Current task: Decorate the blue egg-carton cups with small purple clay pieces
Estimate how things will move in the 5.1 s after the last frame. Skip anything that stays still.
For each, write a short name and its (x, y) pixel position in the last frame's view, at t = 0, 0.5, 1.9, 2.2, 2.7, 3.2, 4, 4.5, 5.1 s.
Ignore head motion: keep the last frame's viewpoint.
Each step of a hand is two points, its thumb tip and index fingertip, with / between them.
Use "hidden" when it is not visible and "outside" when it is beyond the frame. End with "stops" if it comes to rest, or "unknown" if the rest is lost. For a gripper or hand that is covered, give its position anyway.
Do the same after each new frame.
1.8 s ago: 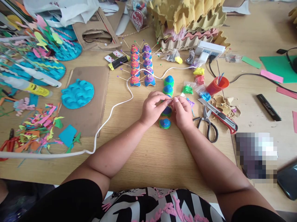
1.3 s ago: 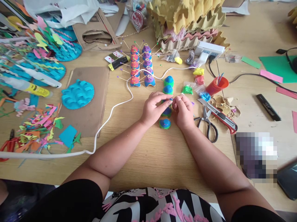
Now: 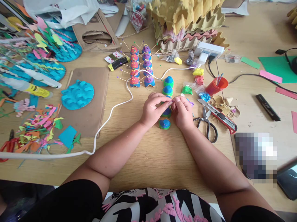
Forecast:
left hand: (172, 102)/(172, 100) (173, 102)/(173, 99) (172, 102)/(172, 102) (172, 102)/(170, 103) (174, 103)/(172, 102) (172, 101)/(169, 105) (173, 103)/(170, 105) (172, 102)/(168, 107) (173, 103)/(170, 102)

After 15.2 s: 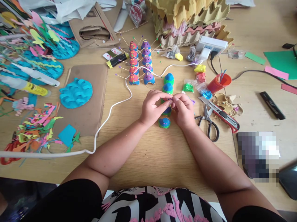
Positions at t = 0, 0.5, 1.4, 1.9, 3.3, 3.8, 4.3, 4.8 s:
left hand: (172, 100)/(171, 98) (169, 98)/(170, 97) stops

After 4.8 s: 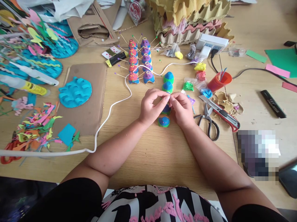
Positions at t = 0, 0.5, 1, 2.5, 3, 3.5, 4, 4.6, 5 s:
right hand: (169, 95)/(169, 101) (169, 96)/(168, 101) (169, 94)/(170, 100) (170, 94)/(170, 100) (170, 95)/(169, 100) (168, 96)/(169, 100) (171, 93)/(172, 96) (173, 92)/(175, 90) (175, 90)/(174, 90)

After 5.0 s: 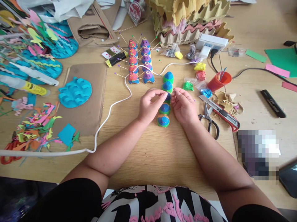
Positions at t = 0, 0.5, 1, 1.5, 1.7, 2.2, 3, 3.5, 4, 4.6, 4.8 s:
small purple clay piece: (175, 94) (176, 93) (176, 94) (178, 95) (178, 96) (179, 97) (169, 94) stops
right hand: (175, 90)/(174, 90) (180, 88)/(174, 90) (176, 89)/(176, 89) (179, 88)/(180, 93) (179, 85)/(179, 91) (180, 84)/(179, 94) (169, 92)/(169, 99) (170, 91)/(171, 99) stops

